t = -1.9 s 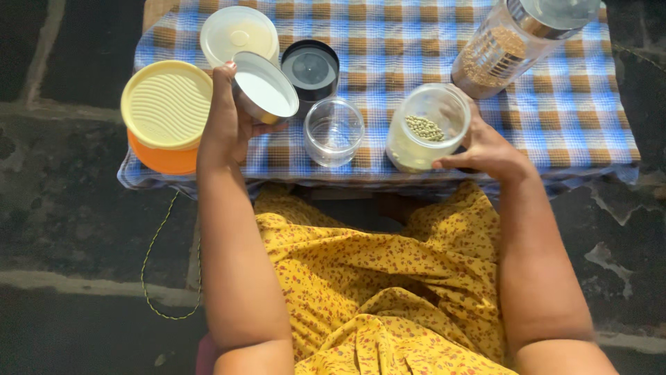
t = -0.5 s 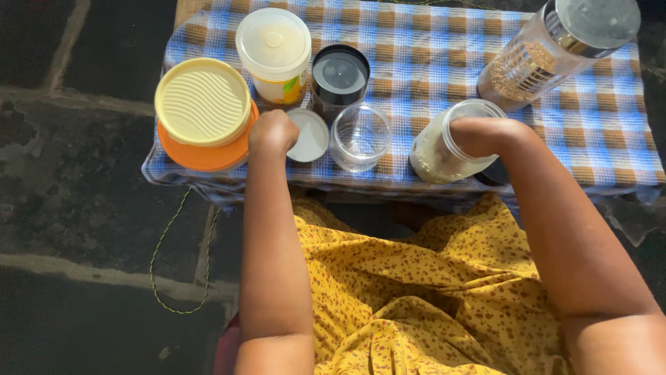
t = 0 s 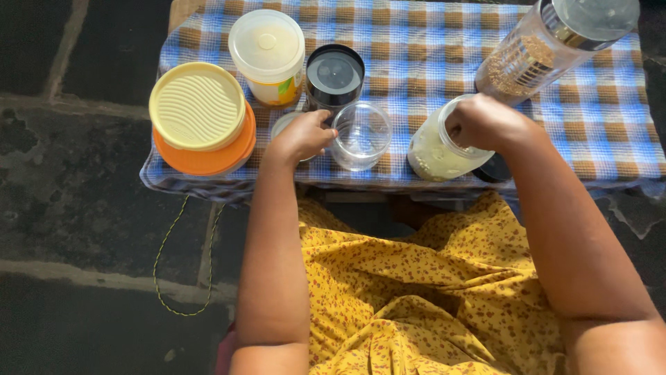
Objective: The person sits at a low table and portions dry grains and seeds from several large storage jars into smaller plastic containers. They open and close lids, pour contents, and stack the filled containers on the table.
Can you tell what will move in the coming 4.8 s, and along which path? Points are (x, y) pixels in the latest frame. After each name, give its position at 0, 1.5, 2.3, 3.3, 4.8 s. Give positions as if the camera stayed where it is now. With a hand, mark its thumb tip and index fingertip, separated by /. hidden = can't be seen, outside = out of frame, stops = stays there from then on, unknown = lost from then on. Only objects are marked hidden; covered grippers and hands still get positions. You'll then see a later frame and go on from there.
large translucent plastic jar: (447, 142) (501, 121) (462, 131) (475, 91) (484, 96)
small clear jar: (359, 135) (359, 135) (359, 135) (369, 133) (390, 134)
left hand: (337, 135)/(332, 116) (344, 111)/(344, 94) (446, 169)/(437, 142) (357, 129)/(333, 87) (391, 160)/(372, 100)
right hand: (462, 136)/(454, 137) (576, 187)/(563, 177) (502, 100)/(477, 99) (543, 78)/(499, 63) (545, 83)/(517, 64)

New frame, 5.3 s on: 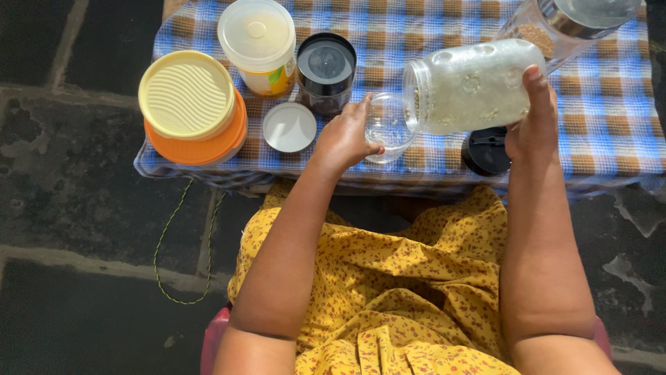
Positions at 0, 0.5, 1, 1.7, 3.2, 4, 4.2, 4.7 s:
large translucent plastic jar: (473, 87) (475, 87) (472, 86) (479, 84) (483, 83) stops
right hand: (536, 75)/(515, 57) (535, 76)/(512, 54) (525, 79)/(510, 52) (537, 77)/(516, 55) (539, 81)/(527, 48) stops

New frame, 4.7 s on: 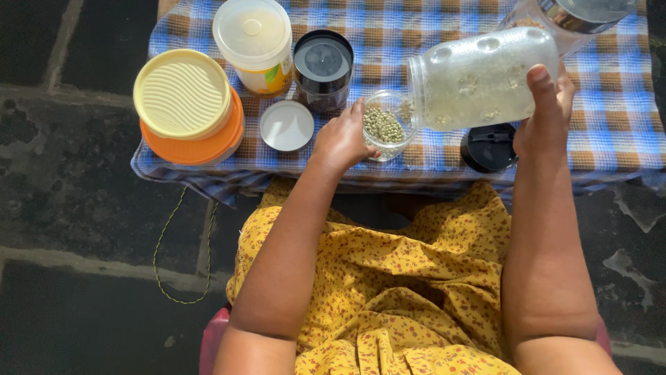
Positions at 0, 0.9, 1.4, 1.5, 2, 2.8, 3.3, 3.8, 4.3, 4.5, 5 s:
large translucent plastic jar: (482, 79) (482, 80) (482, 79) (482, 79) (484, 79) (484, 78) (484, 77) (484, 77) (479, 77) (475, 76) (464, 77)
right hand: (538, 79)/(529, 44) (535, 80)/(529, 42) (534, 81)/(530, 45) (535, 81)/(531, 44) (536, 80)/(533, 44) (538, 80)/(539, 40) (537, 80)/(552, 41) (536, 80)/(547, 33) (529, 81)/(540, 25) (522, 80)/(534, 24) (501, 85)/(529, 14)

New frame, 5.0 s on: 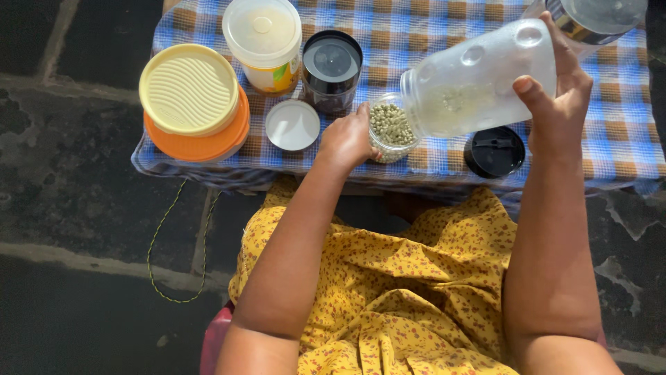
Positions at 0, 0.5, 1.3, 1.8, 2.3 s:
large translucent plastic jar: (478, 80) (451, 88) (457, 87) (491, 54) (439, 64)
left hand: (380, 158)/(362, 104) (380, 157)/(364, 105) (373, 153)/(360, 109) (368, 144)/(351, 93) (364, 141)/(346, 91)
right hand: (517, 89)/(544, 20) (462, 101)/(506, 18) (464, 105)/(512, 23) (562, 65)/(511, 48) (477, 82)/(451, 88)

